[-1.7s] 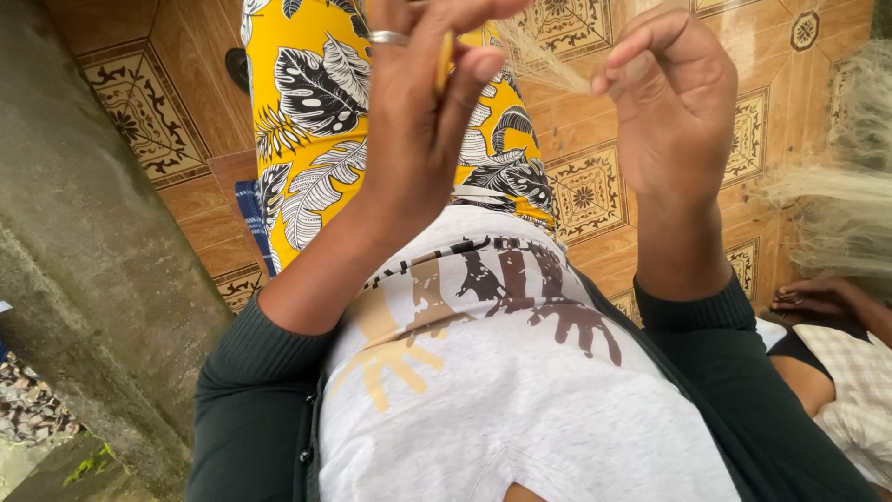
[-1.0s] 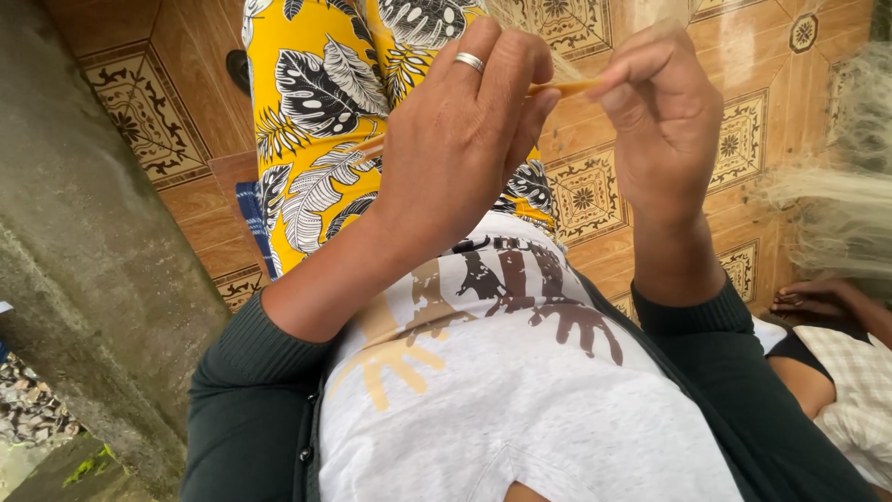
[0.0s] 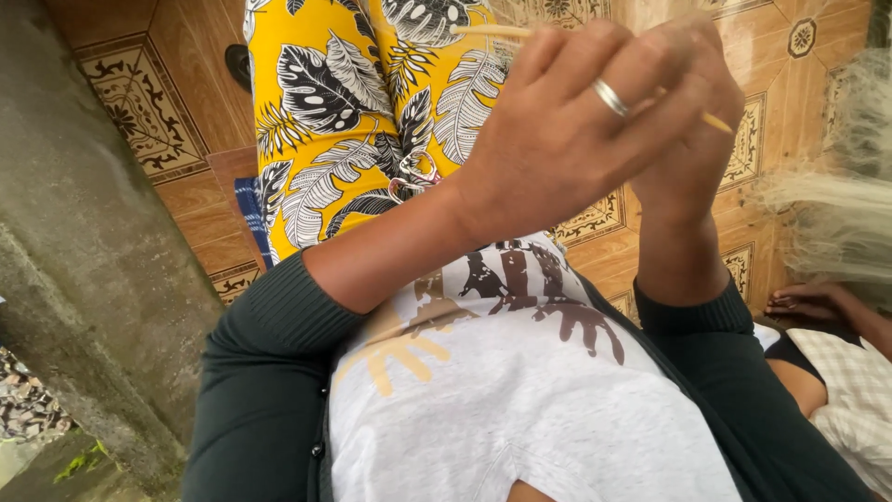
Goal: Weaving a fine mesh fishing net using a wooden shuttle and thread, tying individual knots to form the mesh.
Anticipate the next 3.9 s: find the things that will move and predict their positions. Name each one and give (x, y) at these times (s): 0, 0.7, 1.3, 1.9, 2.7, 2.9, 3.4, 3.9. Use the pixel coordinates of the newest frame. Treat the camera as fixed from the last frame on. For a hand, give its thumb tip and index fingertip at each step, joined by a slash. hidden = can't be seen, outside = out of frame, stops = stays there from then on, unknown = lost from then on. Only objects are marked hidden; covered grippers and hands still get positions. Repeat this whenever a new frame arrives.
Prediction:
wooden netting shuttle: (519, 33) (438, 39) (318, 48) (534, 68) (559, 66) (567, 74) (585, 84) (615, 143)
fine mesh fishing net: (592, 14) (579, 96) (542, 73) (554, 69) (551, 91) (552, 94) (563, 31) (577, 28)
left hand: (678, 101)/(705, 88) (530, 45)/outside (466, 13)/outside (465, 34)/(506, 24) (536, 50)/(533, 58) (546, 62)/(553, 67) (562, 80)/(569, 77) (598, 140)/(637, 129)
right hand: (616, 57)/(633, 74) (628, 52)/(622, 60) (627, 56)/(624, 68) (634, 64)/(632, 74) (623, 76)/(619, 85) (617, 79)/(614, 87) (609, 83)/(605, 88) (592, 60)/(583, 65)

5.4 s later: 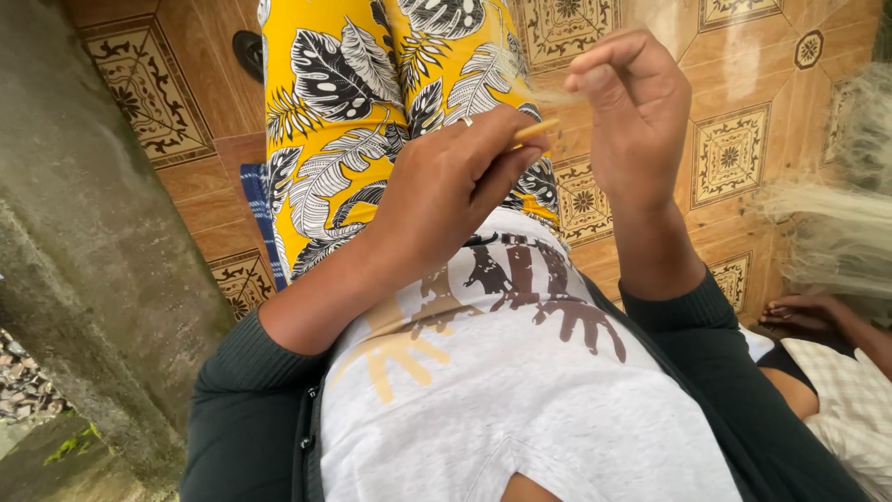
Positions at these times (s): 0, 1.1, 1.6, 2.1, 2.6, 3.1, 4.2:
wooden netting shuttle: (532, 132) (521, 148) (522, 149) (517, 155) (517, 154) (431, 102) (482, 120)
left hand: (534, 152)/(533, 147) (527, 149)/(543, 148) (524, 150)/(543, 152) (523, 157)/(567, 135) (516, 152)/(553, 151) (470, 103)/(472, 118) (512, 127)/(524, 141)
right hand: (587, 60)/(580, 65) (595, 94)/(583, 99) (602, 75)/(590, 97) (618, 54)/(606, 83) (608, 60)/(595, 91) (574, 89)/(559, 82) (605, 67)/(597, 87)

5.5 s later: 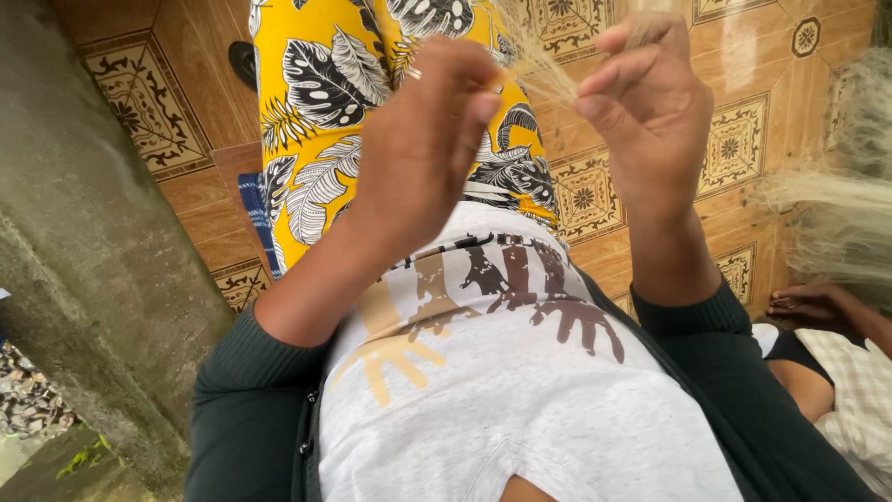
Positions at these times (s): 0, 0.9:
wooden netting shuttle: (505, 75) (572, 106)
left hand: (488, 101)/(483, 78) (572, 101)/(540, 105)
right hand: (574, 94)/(589, 88) (572, 115)/(588, 107)

